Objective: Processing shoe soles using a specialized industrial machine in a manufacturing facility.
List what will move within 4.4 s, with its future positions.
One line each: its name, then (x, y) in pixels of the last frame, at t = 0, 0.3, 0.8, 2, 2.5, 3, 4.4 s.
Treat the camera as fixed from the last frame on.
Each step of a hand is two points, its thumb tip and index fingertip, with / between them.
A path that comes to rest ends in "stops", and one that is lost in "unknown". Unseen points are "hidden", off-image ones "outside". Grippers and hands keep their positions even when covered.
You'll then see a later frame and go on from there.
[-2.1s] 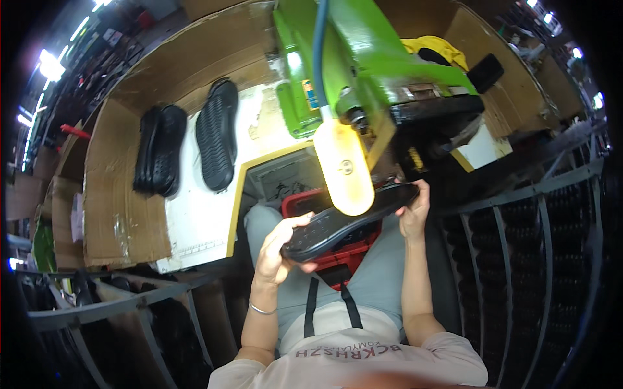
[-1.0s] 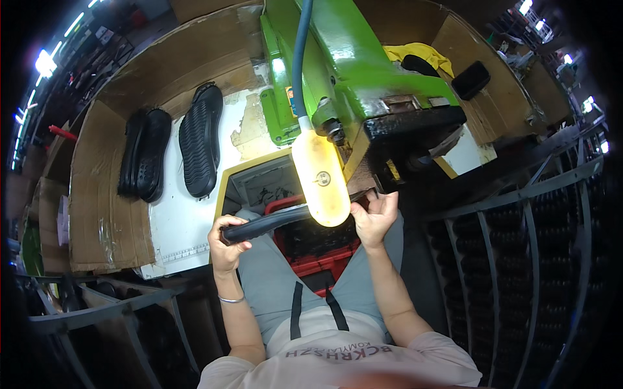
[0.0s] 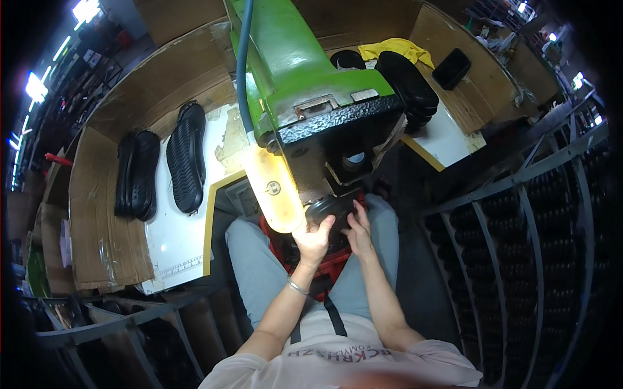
black rubber shoe sole: (329, 209) (327, 210) (344, 206) (290, 227) (368, 195) (298, 221) (351, 195)
left hand: (337, 216)/(324, 203) (334, 219)/(322, 204) (338, 220)/(325, 208) (243, 252)/(231, 247) (336, 205)/(315, 203) (269, 238)/(240, 240) (306, 214)/(284, 202)
right hand: (352, 214)/(353, 199) (335, 218)/(346, 190) (357, 216)/(363, 197) (339, 216)/(360, 182) (412, 187)/(438, 165) (351, 209)/(373, 177) (407, 188)/(425, 168)

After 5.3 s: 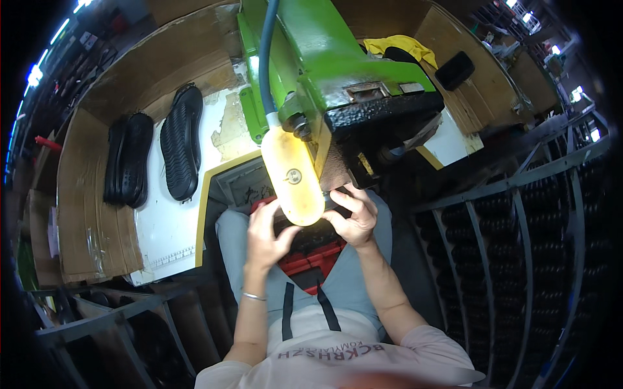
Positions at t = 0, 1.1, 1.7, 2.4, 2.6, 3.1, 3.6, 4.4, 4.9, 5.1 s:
black rubber shoe sole: (321, 212) (308, 207) (326, 233) (329, 232) (308, 240) (325, 245) (350, 235) (370, 64) (365, 57) (363, 54)
black rubber shoe sole: (181, 143) (181, 143) (181, 143) (181, 143) (181, 143) (181, 143) (181, 143) (163, 180) (306, 255) (306, 238)
left hand: (294, 228)/(279, 210) (258, 233)/(241, 213) (333, 242)/(327, 209) (289, 226)/(273, 200) (289, 234)/(272, 204) (301, 236)/(289, 208) (319, 224)/(313, 200) (167, 217)/(155, 200) (255, 272)/(279, 249) (237, 246)/(275, 233)
right hand: (315, 212)/(335, 192) (345, 202)/(372, 178) (356, 235)/(351, 208) (408, 244)/(405, 228) (395, 251)/(390, 228) (388, 267)/(385, 245) (387, 263)/(385, 247) (375, 76)/(373, 83) (338, 225)/(342, 201) (355, 216)/(367, 197)

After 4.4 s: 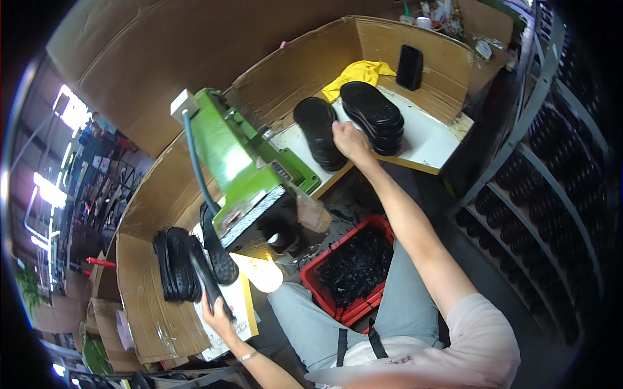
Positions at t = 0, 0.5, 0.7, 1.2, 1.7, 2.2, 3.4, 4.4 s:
black rubber shoe sole: (316, 124) (310, 124) (307, 123) (299, 122) stops
black rubber shoe sole: (207, 275) (330, 306) (322, 293) (334, 244) (290, 278) (328, 259) (329, 250) (325, 257)
left hand: (220, 302)/(207, 291) (297, 329)/(314, 305) (273, 312)/(303, 294) (325, 274)/(303, 268) (286, 299)/(265, 292) (321, 267)/(314, 262) (307, 277)/(289, 271) (330, 264)/(316, 258)
right hand: (337, 125)/(342, 129) (361, 269)/(355, 247) (371, 256)/(374, 236) (380, 215)/(389, 181) (339, 249)/(352, 216) (328, 261)/(340, 239) (380, 223)/(397, 187) (337, 258)/(337, 237)

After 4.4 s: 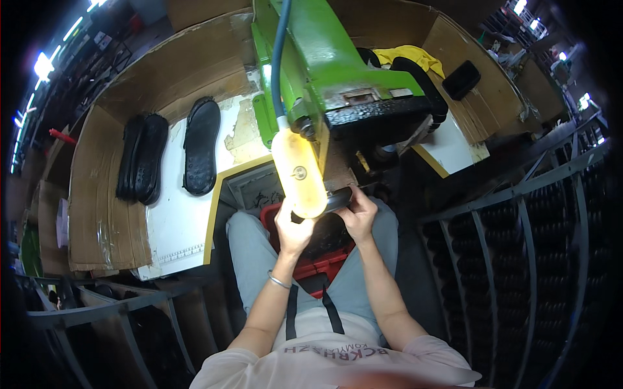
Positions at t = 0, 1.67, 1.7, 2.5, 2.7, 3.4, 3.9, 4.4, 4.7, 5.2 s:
black rubber shoe sole: (331, 201) (432, 83) (429, 83) (423, 77) stops
black rubber shoe sole: (201, 146) (221, 165) (224, 174) (344, 197) (311, 208) (335, 209) (340, 208) (348, 198) (313, 211) (348, 199)
left hand: (322, 211)/(311, 199) (228, 217)/(220, 204) (227, 227)/(219, 215) (302, 228)/(287, 211) (267, 232)/(256, 216) (323, 218)/(315, 202) (335, 214)/(321, 199) (307, 219)/(290, 203) (261, 228)/(244, 219) (312, 217)/(292, 209)
right hand: (331, 207)/(341, 187) (455, 91)/(454, 89) (449, 92)/(449, 90) (393, 185)/(412, 155) (369, 192)/(390, 160) (325, 211)/(348, 190) (357, 213)/(360, 201) (386, 198)/(407, 180) (357, 208)/(383, 181) (392, 200)/(421, 178)

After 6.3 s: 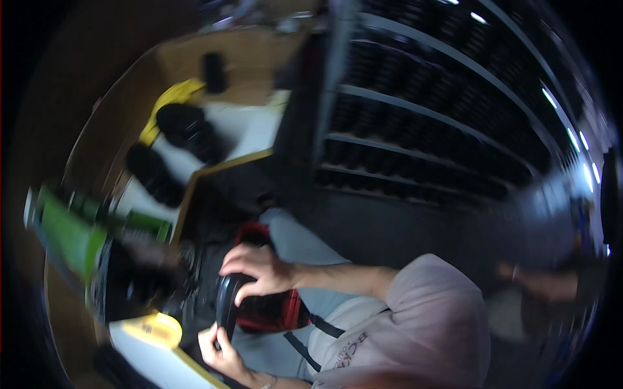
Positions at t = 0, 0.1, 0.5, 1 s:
black rubber shoe sole: (228, 303) (239, 298) (244, 286) (224, 260)
left hand: (219, 327)/(219, 326) (223, 320)/(226, 325) (212, 327)/(209, 326) (225, 290)/(202, 301)
right hand: (242, 299)/(229, 268) (252, 294)/(241, 264) (260, 284)/(255, 250) (251, 230)/(252, 193)

